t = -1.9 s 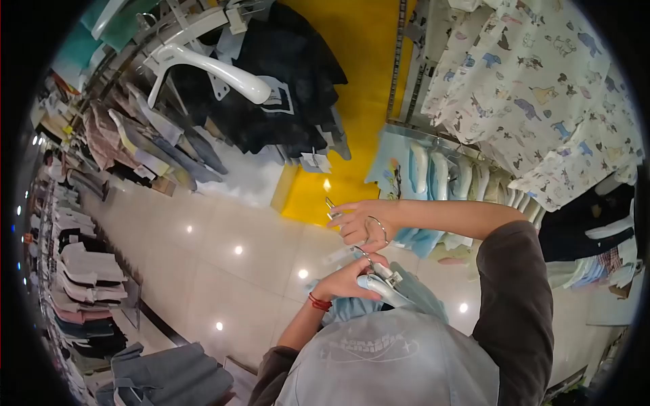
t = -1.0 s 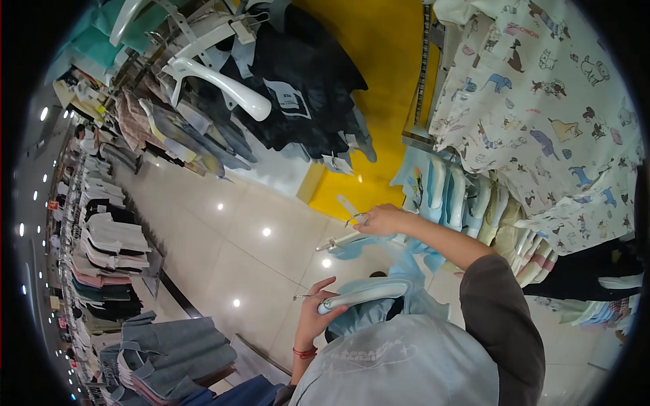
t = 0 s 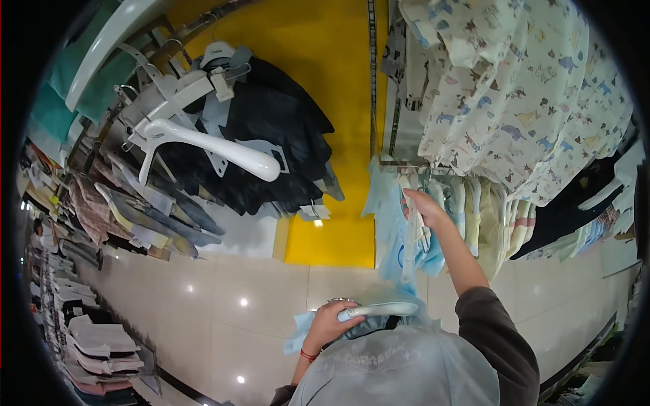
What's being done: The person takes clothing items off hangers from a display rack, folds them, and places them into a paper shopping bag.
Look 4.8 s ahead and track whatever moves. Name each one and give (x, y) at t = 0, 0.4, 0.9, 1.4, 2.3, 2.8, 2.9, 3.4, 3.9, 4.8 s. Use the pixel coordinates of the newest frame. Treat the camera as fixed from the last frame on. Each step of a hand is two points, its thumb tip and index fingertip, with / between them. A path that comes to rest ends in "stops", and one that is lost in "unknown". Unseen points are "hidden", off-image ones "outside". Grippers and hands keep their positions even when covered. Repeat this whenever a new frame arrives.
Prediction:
light blue top: (381, 302) (360, 310) (322, 289) (326, 281) (366, 282) (363, 279) (362, 282) (352, 281) (370, 280) (352, 281)
white plastic hanger: (374, 310) (348, 306) (322, 283) (325, 274) (352, 281) (348, 281) (347, 281) (347, 283) (355, 283) (369, 304)
light blue shorts on clip hanger: (396, 233) (383, 231) (387, 230) (379, 223) stops
left hand: (362, 319)/(355, 307) (334, 315)/(326, 305) (301, 294)/(294, 288) (303, 282)/(297, 276) (332, 294)/(336, 278) (331, 299)/(332, 279) (331, 298)/(333, 279) (334, 298)/(339, 282) (334, 299)/(339, 287) (355, 312)/(358, 301)
right hand: (404, 189)/(403, 194) (400, 181)/(399, 190) (404, 192)/(409, 189) (358, 268)/(356, 256) (396, 256)/(398, 256) (389, 260)/(395, 263) (392, 258)/(397, 262) (383, 262)/(386, 260) (400, 255)/(403, 256) (383, 305)/(384, 287)

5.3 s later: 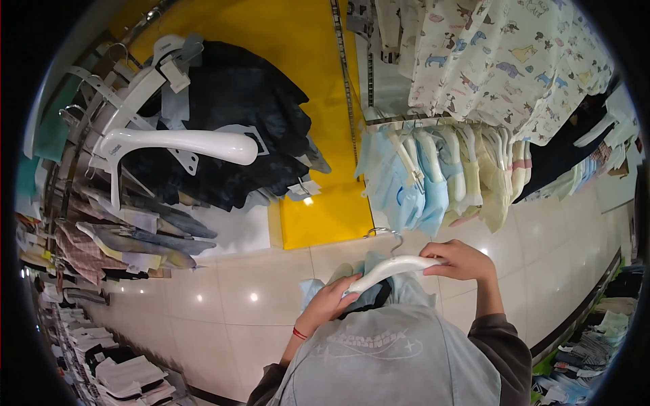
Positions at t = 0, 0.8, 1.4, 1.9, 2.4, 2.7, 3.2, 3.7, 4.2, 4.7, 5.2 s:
light blue top: (330, 284) (309, 278) (327, 283) (350, 293) (403, 317) (423, 301) (464, 292) (463, 307) (472, 319) (489, 321) (464, 332)
white plastic hanger: (393, 265) (396, 179) (392, 181) (381, 174) stops
left hand: (358, 294)/(359, 276) (324, 284)/(317, 276) (333, 304)/(321, 295) (362, 323)/(356, 314) (393, 331)/(383, 327) (394, 308)/(384, 310) (445, 307)/(441, 304) (447, 315)/(443, 306) (453, 334)/(450, 327) (460, 334)/(456, 329) (429, 352)/(417, 352)
right hand: (426, 274)/(425, 261) (398, 195)/(403, 175) (383, 184)/(392, 170) (399, 269)/(389, 244) (423, 313)/(413, 299) (449, 282)/(449, 279) (447, 320)/(451, 314) (472, 322)/(489, 296) (490, 325)/(500, 315) (511, 348)/(522, 322) (510, 316)/(510, 309)

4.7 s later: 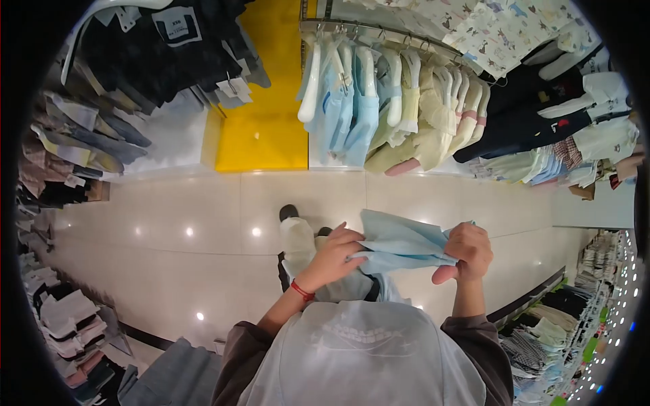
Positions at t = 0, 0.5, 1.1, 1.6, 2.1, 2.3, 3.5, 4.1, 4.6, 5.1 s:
light blue top: (401, 246) (363, 245) (344, 292) (366, 308) (395, 261) (400, 239) (367, 218) (370, 243) (357, 237) (342, 226)
left hand: (367, 262)/(362, 254) (314, 262)/(297, 257) (344, 232)/(340, 228) (383, 285)/(374, 264) (373, 274)/(378, 259) (363, 264)/(367, 252) (345, 240)/(344, 211) (336, 241)/(344, 234) (334, 240)/(337, 230) (331, 230)/(309, 201)
right hand: (428, 282)/(447, 248) (431, 244)/(430, 232) (396, 340)/(394, 341) (411, 335)/(406, 339) (416, 257)/(411, 246) (435, 198)/(440, 187) (396, 221)/(401, 208) (405, 235)/(400, 234) (401, 215)/(390, 213) (368, 244)/(378, 216)

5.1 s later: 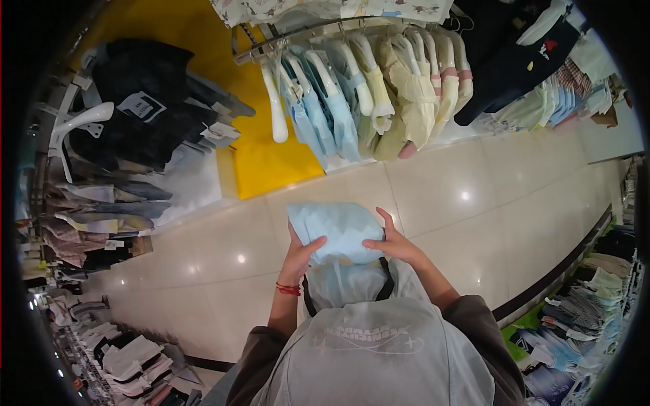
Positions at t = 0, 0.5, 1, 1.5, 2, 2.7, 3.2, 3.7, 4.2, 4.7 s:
light blue top: (337, 231) (341, 220) (334, 224) (339, 216) (319, 191) (350, 219) (457, 217) (526, 210) (570, 166) (600, 168)
left hand: (325, 239)/(302, 215) (328, 256)/(320, 222) (313, 246)/(311, 232) (320, 220)/(323, 206) (302, 206)/(312, 184) (355, 185)/(359, 163) (466, 180)/(469, 165) (530, 203)/(524, 197) (571, 156)/(565, 151) (601, 164)/(597, 163)
right hand: (366, 244)/(376, 211) (372, 226)/(378, 193) (369, 223)/(362, 205) (343, 173)/(346, 156) (334, 186)/(345, 169) (350, 193)/(354, 191) (475, 233)/(471, 221) (546, 212)/(540, 199) (584, 175)/(581, 173) (608, 165)/(605, 161)

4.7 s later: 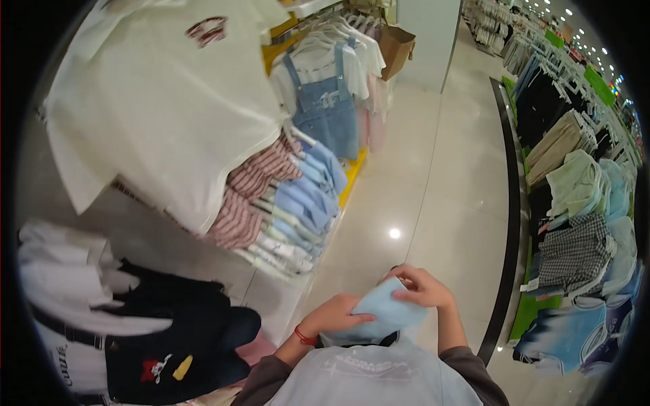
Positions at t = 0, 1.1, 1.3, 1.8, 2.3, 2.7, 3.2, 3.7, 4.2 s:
light blue top: (384, 311) (430, 83) (433, 78) (430, 23) (399, 36) (398, 55) (395, 46) (395, 46) hidden
left hand: (372, 321)/(373, 307) (411, 74)/(411, 78) (413, 69)/(414, 74) (412, 37)/(411, 38) (400, 38)/(394, 36) (398, 43)/(395, 42) (408, 44)/(401, 40) (430, 135)/(430, 139) (408, 156)/(404, 163)
right hand: (394, 294)/(389, 282) (446, 89)/(445, 93) (448, 77)/(447, 82) (440, 23)/(438, 25) (394, 30)/(389, 29) (402, 50)/(395, 48) (409, 39)/(404, 37) (407, 47)/(405, 46) (398, 103)/(394, 105)

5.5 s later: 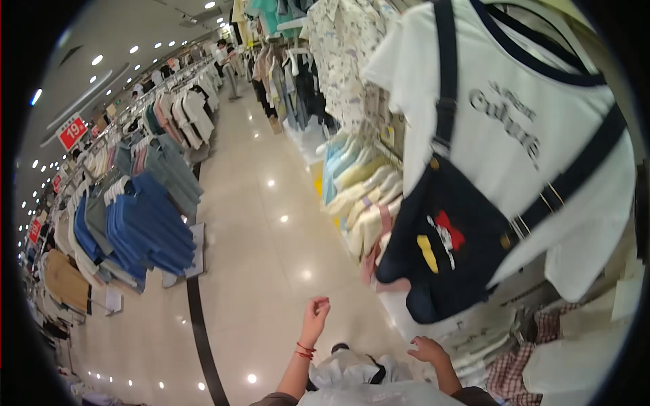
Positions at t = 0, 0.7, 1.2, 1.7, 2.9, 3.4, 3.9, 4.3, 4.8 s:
light blue shorts on clip hanger: hidden hidden (327, 143) (326, 147) (312, 141) (311, 144) (277, 145) (268, 147) (275, 154)
left hand: (329, 306)/(326, 299) (335, 143)/(334, 133) (338, 138)/(339, 135) (338, 136)/(338, 137) (321, 125)/(327, 115) (296, 154)/(301, 158) (270, 134)/(285, 126) (265, 144)/(274, 138) (268, 148)/(269, 144)
right hand: (409, 351)/(413, 341) (334, 203)/(337, 199) (328, 142)/(340, 138) (339, 134)/(355, 133) (310, 141)/(320, 144) (312, 127)/(327, 129) (274, 147)/(282, 144) (268, 150)/(274, 148) (280, 159)/(291, 151)

